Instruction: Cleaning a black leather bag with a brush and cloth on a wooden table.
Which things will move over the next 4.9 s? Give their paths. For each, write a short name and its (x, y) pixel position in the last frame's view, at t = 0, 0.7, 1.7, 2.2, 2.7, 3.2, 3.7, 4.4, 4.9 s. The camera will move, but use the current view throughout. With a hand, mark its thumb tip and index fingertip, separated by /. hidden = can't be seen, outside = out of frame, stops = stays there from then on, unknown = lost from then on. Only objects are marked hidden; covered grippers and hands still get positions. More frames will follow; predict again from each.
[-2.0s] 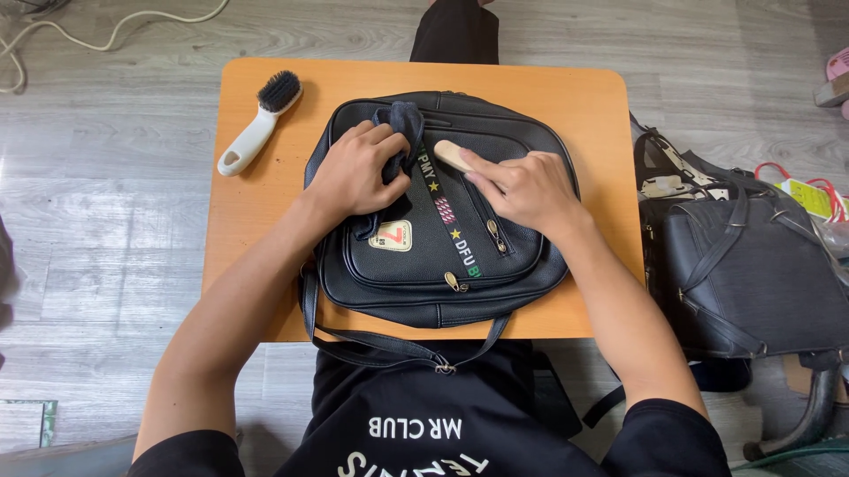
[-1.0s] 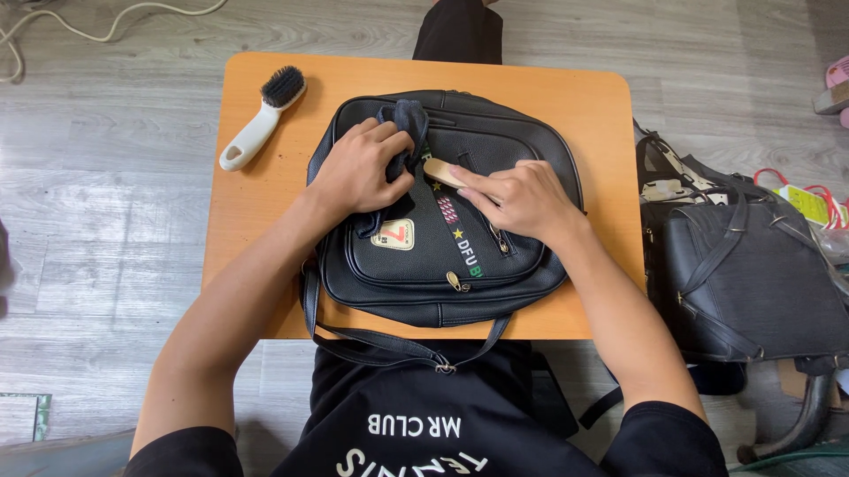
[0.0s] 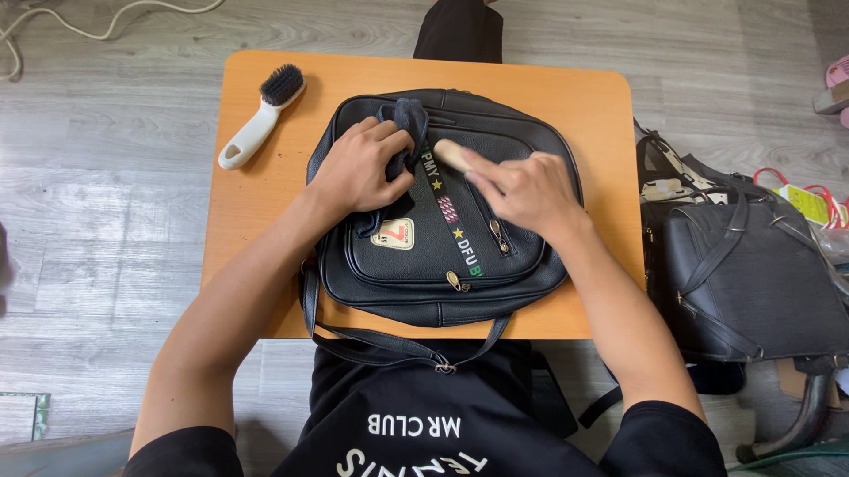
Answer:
small wooden brush: (464, 162) (459, 177) (470, 160) (468, 161) (470, 158) (464, 166) (455, 184) (502, 116) (498, 119)
dark blue-grey cloth: (403, 146) (404, 146) (403, 146) (402, 146) (403, 146) (403, 147) (404, 146) (445, 129) (481, 197)
left hand: (406, 173)/(408, 155) (407, 172)/(409, 155) (407, 171)/(407, 156) (407, 172)/(407, 154) (406, 172)/(408, 155) (406, 172)/(408, 155) (406, 171)/(408, 154) (448, 178)/(455, 155) (472, 229)/(488, 203)
right hand: (471, 174)/(457, 153) (468, 185)/(452, 167) (479, 172)/(465, 153) (478, 174)/(462, 152) (478, 171)/(464, 147) (472, 178)/(458, 156) (462, 193)/(451, 177) (507, 131)/(508, 100) (503, 137)/(505, 109)

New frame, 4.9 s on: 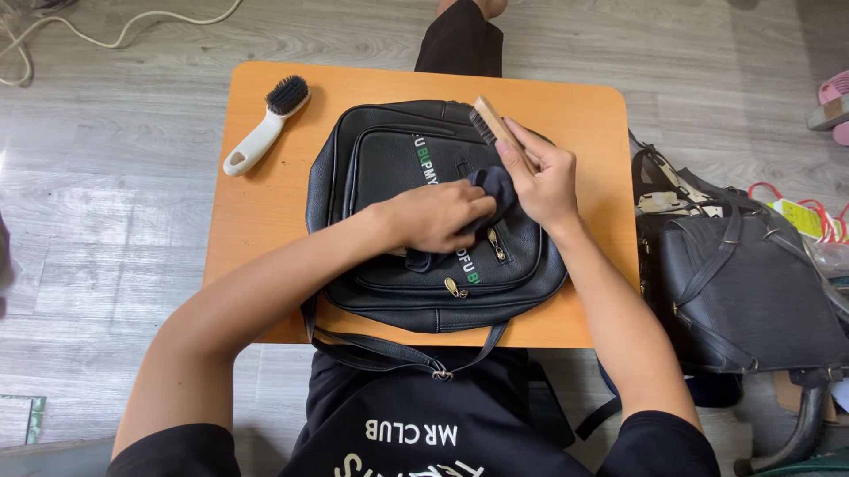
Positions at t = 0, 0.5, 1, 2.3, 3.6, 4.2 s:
small wooden brush: (497, 130) (489, 131) (481, 149) (468, 195) (532, 128) (532, 129)
dark blue-grey cloth: (480, 205) (426, 138) (415, 135) (415, 134) (485, 139) (495, 181)
left hand: (472, 237)/(487, 211) (424, 156)/(426, 136) (414, 149)/(415, 137) (415, 153)/(416, 136) (475, 160)/(482, 135) (481, 203)/(492, 186)
right hand: (503, 147)/(505, 121) (493, 145)/(496, 122) (492, 169)/(474, 141) (478, 210)/(467, 189) (535, 145)/(542, 116) (534, 144)/(541, 118)

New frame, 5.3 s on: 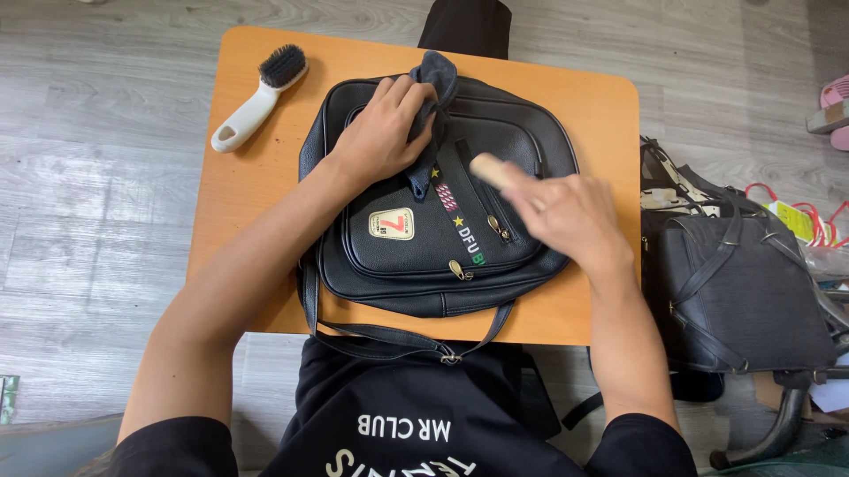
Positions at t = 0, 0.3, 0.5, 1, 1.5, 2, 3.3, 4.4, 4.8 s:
small wooden brush: (503, 178) (496, 189) (534, 150) (561, 107) (566, 109) (494, 163) (482, 171) (467, 199) (467, 213)
dark blue-grey cloth: (430, 111) (428, 111) (430, 111) (514, 176) (517, 142) (440, 115) stops
left hand: (431, 117)/(430, 100) (430, 116)/(429, 99) (431, 116)/(431, 101) (495, 212)/(514, 194) (498, 167)/(520, 144) (443, 127)/(445, 109) (441, 126)/(443, 114) stops
right hand: (510, 194)/(495, 166) (507, 203)/(496, 179) (537, 169)/(538, 139) (564, 128)/(575, 100) (568, 130)/(579, 105) (505, 182)/(504, 153) (491, 185)/(486, 161) (479, 214)/(466, 189) (484, 222)/(470, 205)

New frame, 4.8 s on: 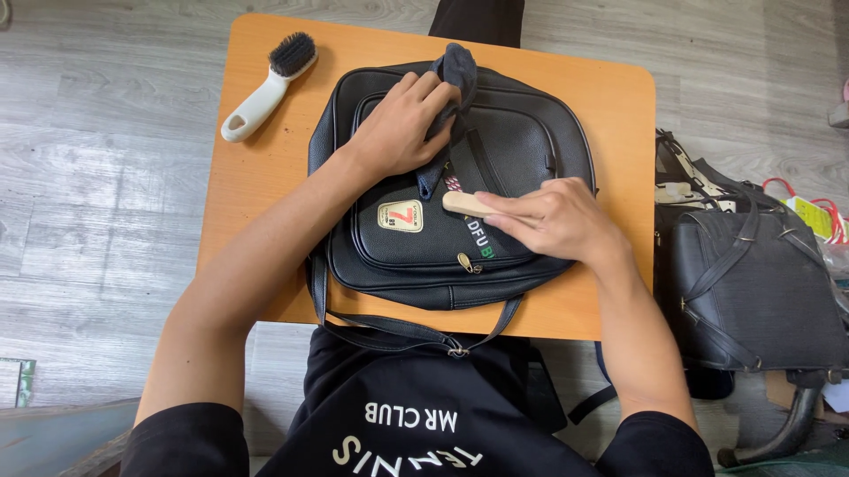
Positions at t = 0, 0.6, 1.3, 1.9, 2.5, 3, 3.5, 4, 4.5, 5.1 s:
small wooden brush: (478, 207) (521, 123) (535, 120) (486, 161) (495, 154) (489, 163) (463, 205) (490, 186) (532, 134) (464, 195)
dark blue-grey cloth: (448, 105) (483, 163) (480, 150) (448, 107) (449, 107) (447, 105) (448, 107) (473, 134) (481, 142) (444, 105)
left hand: (453, 119)/(455, 106) (473, 193)/(483, 176) (466, 170)/(476, 151) (452, 114)/(452, 104) (452, 115)/(453, 104) (452, 116)/(452, 105) (452, 116)/(452, 105) (467, 171)/(478, 158) (471, 186)/(479, 167) (449, 112)/(450, 100)
right hand: (495, 216)/(481, 198) (531, 150)/(533, 124) (541, 142)/(547, 116) (494, 182)/(487, 152) (506, 173)/(497, 144) (498, 182)/(488, 152) (478, 218)/(459, 194) (513, 199)/(499, 186) (543, 160)/(548, 130) (476, 210)/(461, 189)

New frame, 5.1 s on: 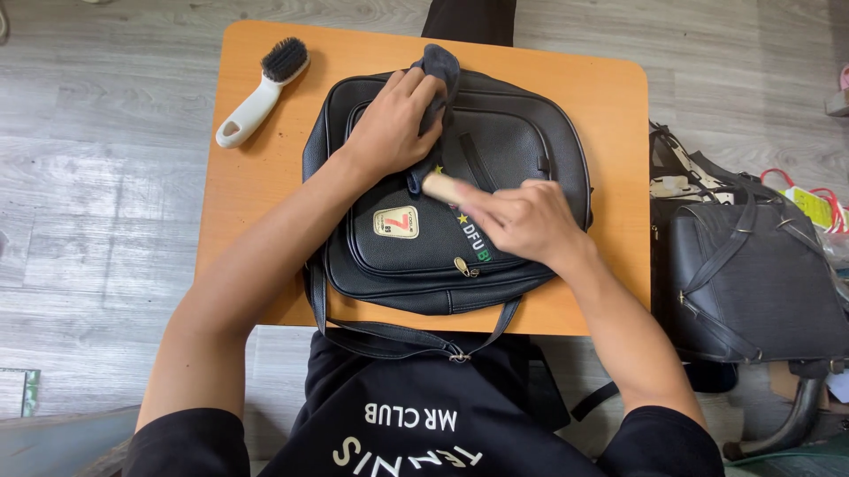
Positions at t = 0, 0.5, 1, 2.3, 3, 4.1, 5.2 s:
small wooden brush: (456, 193) (496, 147) (468, 177) (514, 130) (520, 142) (540, 158) (496, 222)
dark blue-grey cloth: (434, 105) (432, 104) (434, 107) (457, 153) (436, 107) stops
left hand: (440, 112)/(440, 100) (437, 112)/(437, 101) (440, 114)/(440, 103) (457, 174)/(465, 152) (442, 120)/(440, 105) stops
right hand: (469, 208)/(453, 187) (505, 164)/(497, 141) (476, 194)/(462, 168) (526, 154)/(526, 132) (523, 157)/(520, 133) (548, 177)/(543, 153) (511, 239)/(495, 217)

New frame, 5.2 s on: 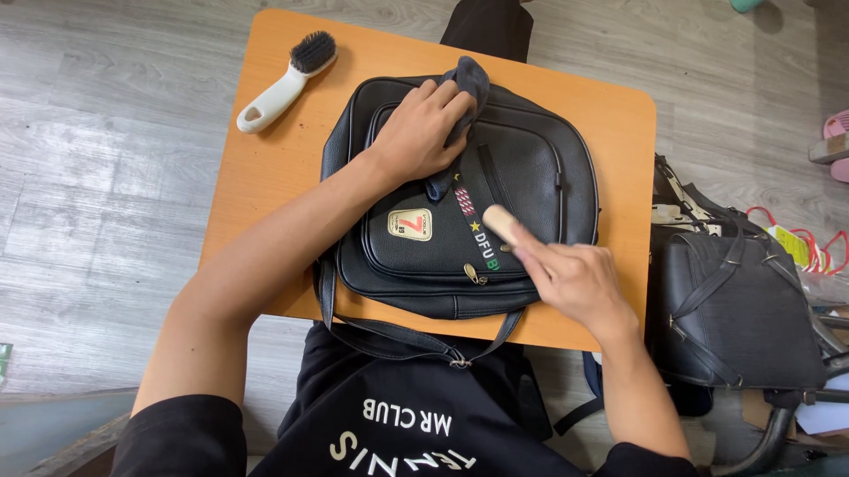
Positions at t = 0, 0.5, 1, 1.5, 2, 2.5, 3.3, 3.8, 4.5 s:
small wooden brush: (512, 233) (556, 204) (583, 152) (602, 148) (595, 151) (587, 154) (515, 235) (554, 211) (520, 238)
dark blue-grey cloth: (463, 114) (463, 116) (525, 232) (532, 223) (536, 211) (537, 172) (491, 140) stops
left hand: (466, 129)/(464, 114) (468, 131)/(465, 116) (514, 252)/(530, 241) (529, 238)/(545, 227) (542, 229)/(554, 213) (525, 198)/(534, 183) (502, 146)/(502, 136) stops
right hand: (525, 251)/(513, 228) (561, 224)/(558, 198) (587, 172)/(604, 140) (604, 169)/(620, 137) (596, 174)/(611, 145) (592, 176)/(606, 148) (529, 255)/(517, 230) (560, 235)/(559, 203) (535, 260)/(524, 233)

